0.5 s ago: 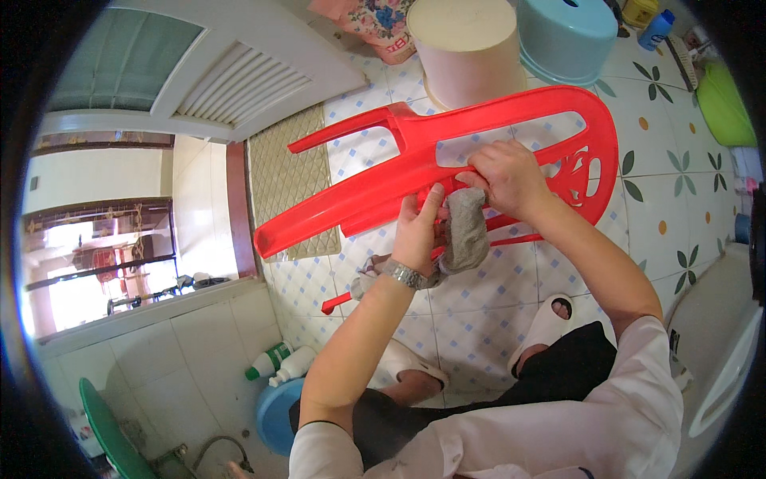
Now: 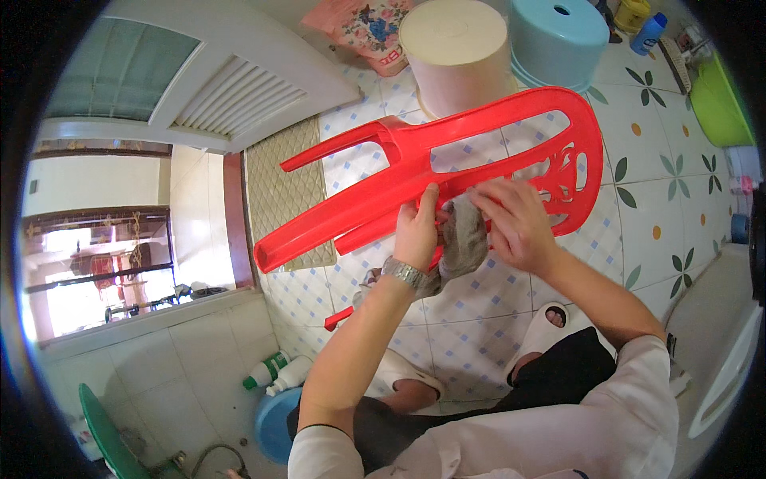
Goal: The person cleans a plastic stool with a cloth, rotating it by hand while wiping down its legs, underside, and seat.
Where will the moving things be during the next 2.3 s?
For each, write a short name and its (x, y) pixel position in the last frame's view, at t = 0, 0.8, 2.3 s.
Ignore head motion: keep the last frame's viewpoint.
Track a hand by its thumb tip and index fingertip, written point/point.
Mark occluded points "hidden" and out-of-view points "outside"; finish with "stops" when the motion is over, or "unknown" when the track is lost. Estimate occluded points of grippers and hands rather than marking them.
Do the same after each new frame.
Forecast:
red plastic chair: (437, 186) (449, 197) (430, 154)
gray cloth: (460, 242) (449, 266) (502, 173)
left hand: (431, 184)/(440, 200) (335, 234)/(331, 155) (380, 219)/(372, 201)
right hand: (497, 222)/(478, 196) (487, 247)/(479, 211) (548, 154)/(551, 127)

